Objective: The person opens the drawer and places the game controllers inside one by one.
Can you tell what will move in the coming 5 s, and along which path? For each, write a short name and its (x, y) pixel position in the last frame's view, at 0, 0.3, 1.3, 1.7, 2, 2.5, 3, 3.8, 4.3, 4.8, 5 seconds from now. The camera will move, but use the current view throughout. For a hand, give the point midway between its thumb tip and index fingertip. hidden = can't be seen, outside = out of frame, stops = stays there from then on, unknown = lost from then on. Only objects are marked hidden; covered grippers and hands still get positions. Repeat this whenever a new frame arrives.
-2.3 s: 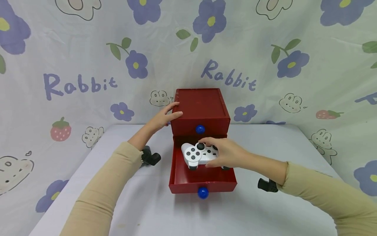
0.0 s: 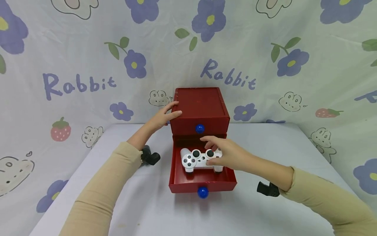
red drawer with blue knob: (203, 170) (203, 170) (203, 171) (202, 167) (201, 160) (200, 156) (200, 148) (199, 141) stops
right hand: (197, 153) (199, 176) (194, 201) (193, 191) (192, 179) (191, 170) (190, 156) (190, 145) (190, 145) (188, 159) (190, 160)

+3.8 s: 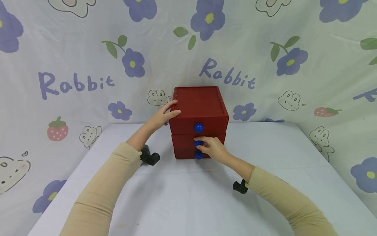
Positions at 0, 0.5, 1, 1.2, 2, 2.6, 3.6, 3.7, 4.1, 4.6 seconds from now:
red drawer with blue knob: (198, 153) (198, 153) (198, 153) (198, 153) (198, 154) (198, 156) (199, 161) (199, 163) (199, 166) (200, 171)
right hand: (189, 145) (189, 145) (188, 159) (189, 160) (190, 158) (189, 165) (190, 174) (190, 177) (190, 185) (191, 196)

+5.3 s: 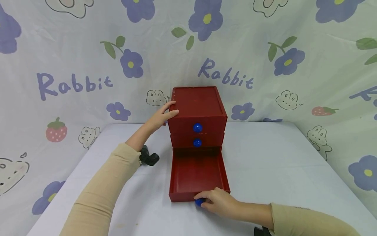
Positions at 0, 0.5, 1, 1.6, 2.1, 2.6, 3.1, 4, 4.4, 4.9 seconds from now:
black game controller: (144, 151) (144, 151) (144, 151) (144, 151) (144, 151) (144, 151) (131, 160) (133, 159) (132, 156) (136, 155)
left hand: (170, 105) (170, 105) (170, 105) (170, 105) (164, 105) (128, 129) (121, 160) (124, 164) (123, 160) (127, 159)
right hand: (191, 205) (191, 193) (201, 119) (203, 103) (205, 105) unknown

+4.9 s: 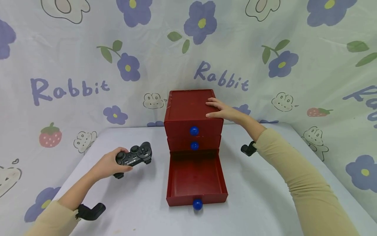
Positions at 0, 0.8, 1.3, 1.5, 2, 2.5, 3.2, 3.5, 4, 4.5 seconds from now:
black game controller: (132, 158) (156, 166) (174, 167) (182, 168) (193, 169) (198, 171) (197, 171) (197, 172) (198, 171) (198, 163)
left hand: (123, 162) (147, 170) (164, 171) (172, 172) (185, 172) (190, 175) (190, 176) (190, 175) (191, 173) (195, 187)

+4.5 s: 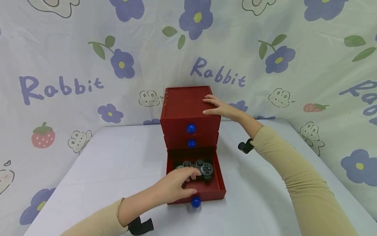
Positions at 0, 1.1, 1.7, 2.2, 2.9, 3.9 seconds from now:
red drawer with blue knob: (194, 177) (194, 177) (194, 172) (192, 168) (192, 161) (192, 153)
left hand: (192, 186) (195, 208) (194, 198) (191, 187) (191, 174) (190, 158)

